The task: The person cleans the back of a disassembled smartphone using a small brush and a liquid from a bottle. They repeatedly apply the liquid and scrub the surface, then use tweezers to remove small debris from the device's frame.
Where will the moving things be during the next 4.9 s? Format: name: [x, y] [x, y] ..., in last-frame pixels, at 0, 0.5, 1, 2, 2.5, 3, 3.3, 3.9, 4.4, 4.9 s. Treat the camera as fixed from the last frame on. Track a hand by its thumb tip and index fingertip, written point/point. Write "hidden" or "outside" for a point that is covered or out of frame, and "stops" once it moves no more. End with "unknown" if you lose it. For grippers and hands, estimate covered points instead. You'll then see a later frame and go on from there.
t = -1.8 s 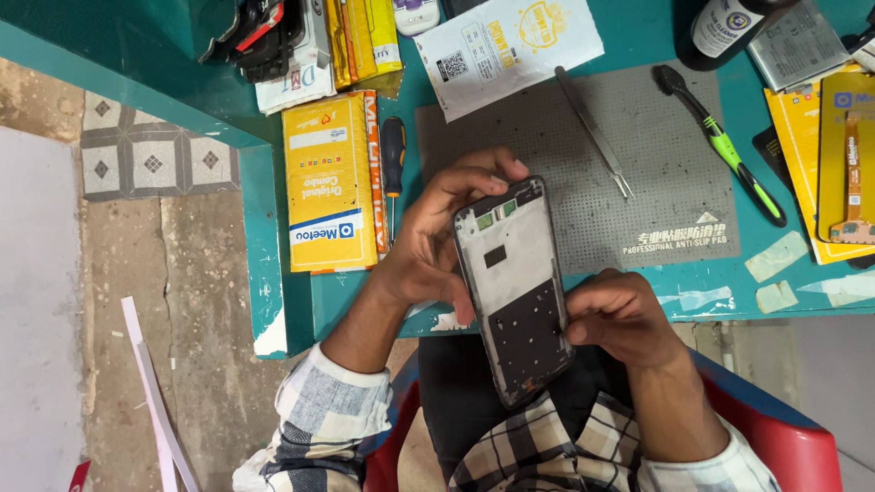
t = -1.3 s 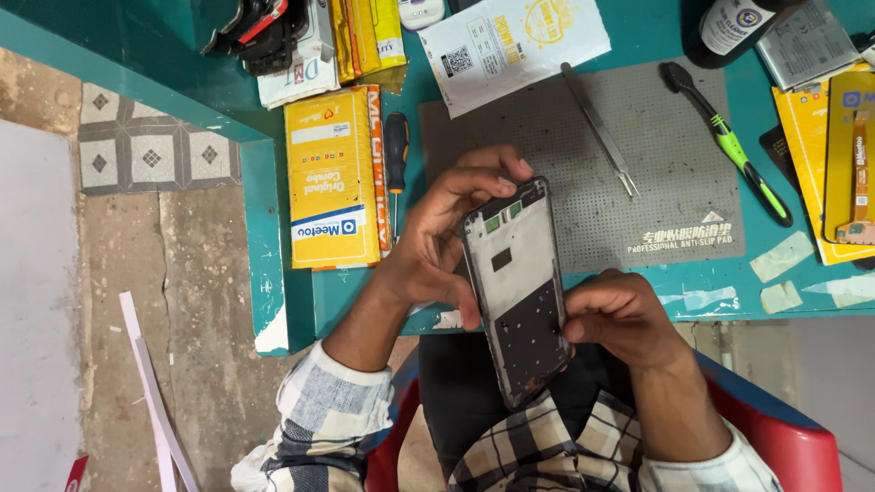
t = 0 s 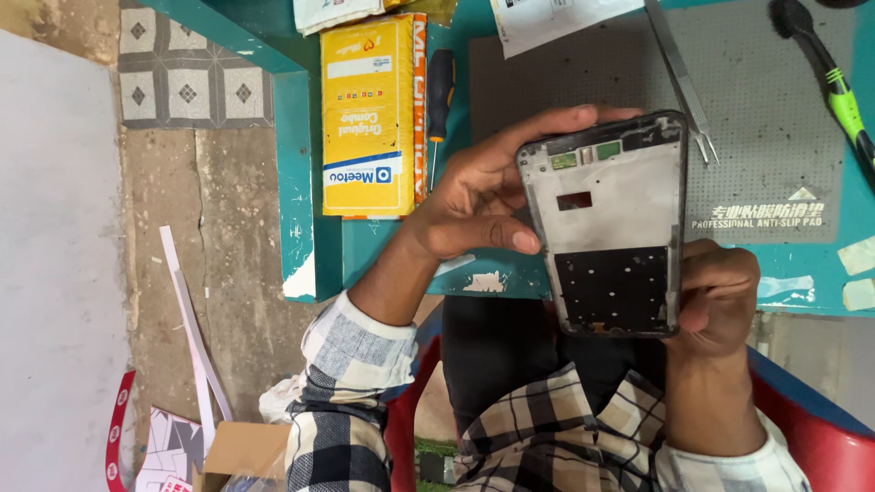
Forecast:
disassembled smartphone frame: [608, 225] [602, 227] [588, 204] [562, 274] [565, 263] [542, 224] [550, 223] [554, 229] stops
left hand: [531, 247]/[565, 132] [533, 236]/[565, 125] [519, 222]/[549, 116] [501, 359]/[563, 159] [509, 375]/[556, 133] [583, 349]/[463, 121] [576, 343]/[480, 114] [566, 345]/[500, 132] [562, 347]/[504, 126] [572, 362]/[498, 124]
right hand: [705, 326]/[659, 288] [696, 326]/[658, 292] [649, 284]/[641, 269] [624, 189]/[610, 161] [610, 150]/[596, 115] outside outside [706, 50]/outside [709, 54]/outside [709, 41]/outside

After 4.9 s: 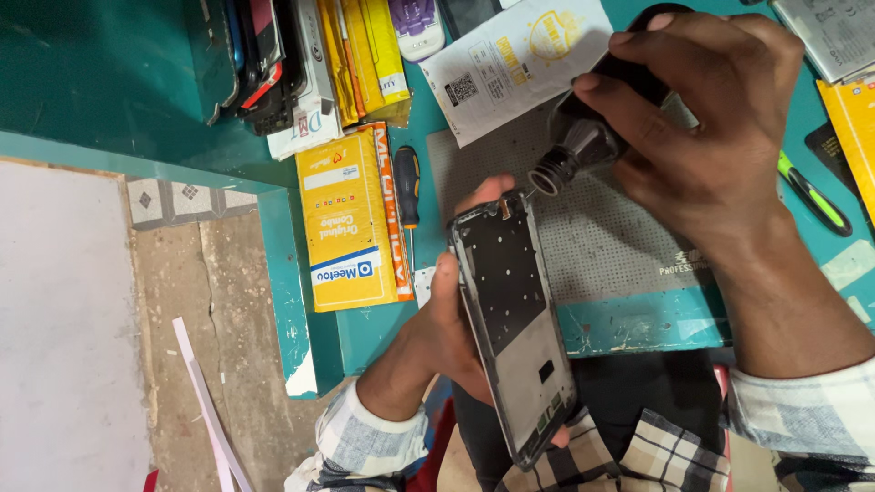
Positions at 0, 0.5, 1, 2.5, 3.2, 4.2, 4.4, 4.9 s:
disassembled smartphone frame: [511, 325] [507, 324] [494, 314] [453, 291] [421, 274] [389, 261] [387, 259] [517, 243]
dark bottle with needle tip: [615, 98] [614, 106] [604, 118] [591, 153] [586, 160] [585, 172] [579, 173] [786, 26]
left hand: [556, 432]/[438, 254] [550, 425]/[427, 257] [542, 384]/[409, 246] [361, 235]/[408, 167] [305, 230]/[356, 161] [263, 239]/[301, 159] [261, 236]/[299, 160] [549, 340]/[464, 154]
right hand: [630, 128]/[591, 95] [625, 127]/[588, 108] [600, 139]/[582, 122] [569, 174]/[546, 180] [560, 182]/[539, 193] [560, 194]/[540, 204] [561, 188]/[538, 188] [707, 29]/[738, 19]

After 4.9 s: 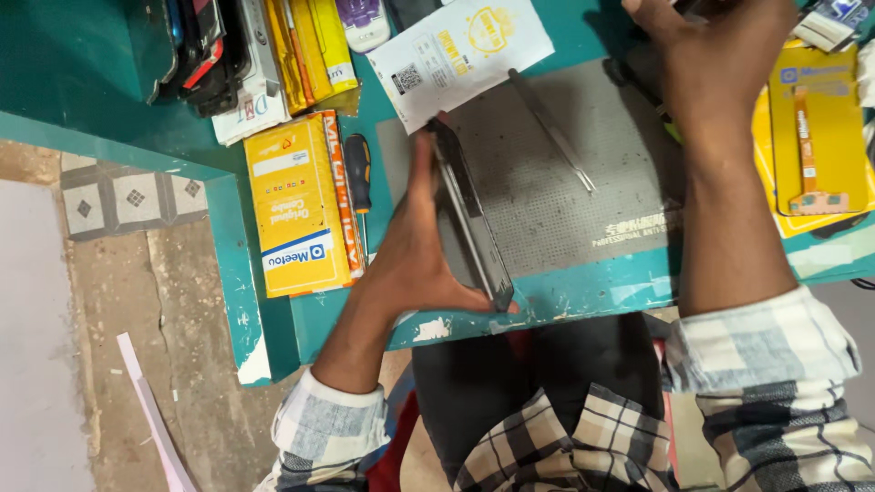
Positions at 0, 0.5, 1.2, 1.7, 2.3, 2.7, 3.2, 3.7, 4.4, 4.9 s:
dark bottle with needle tip: [694, 8] [605, 39] [605, 39] [605, 39] hidden hidden hidden hidden hidden hidden
metal tweezers: [552, 131] [552, 131] [579, 117] [568, 80] [550, 92] [539, 99] [536, 102] [535, 105] [543, 117] [548, 124]
left hand: [508, 308]/[416, 131] [504, 309]/[451, 140] [501, 306]/[438, 143] [495, 322]/[436, 154] [498, 318]/[439, 154] [497, 317]/[434, 153] [496, 320]/[435, 157] [497, 320]/[434, 155] stops
right hand: [628, 12]/[653, 1] [615, 39]/[619, 37] [536, 134]/[542, 102] [501, 126]/[509, 105] [483, 139]/[505, 99] [474, 140]/[502, 104] [473, 142]/[497, 107] [471, 146]/[496, 111] [478, 156]/[502, 125] [481, 152]/[505, 126]

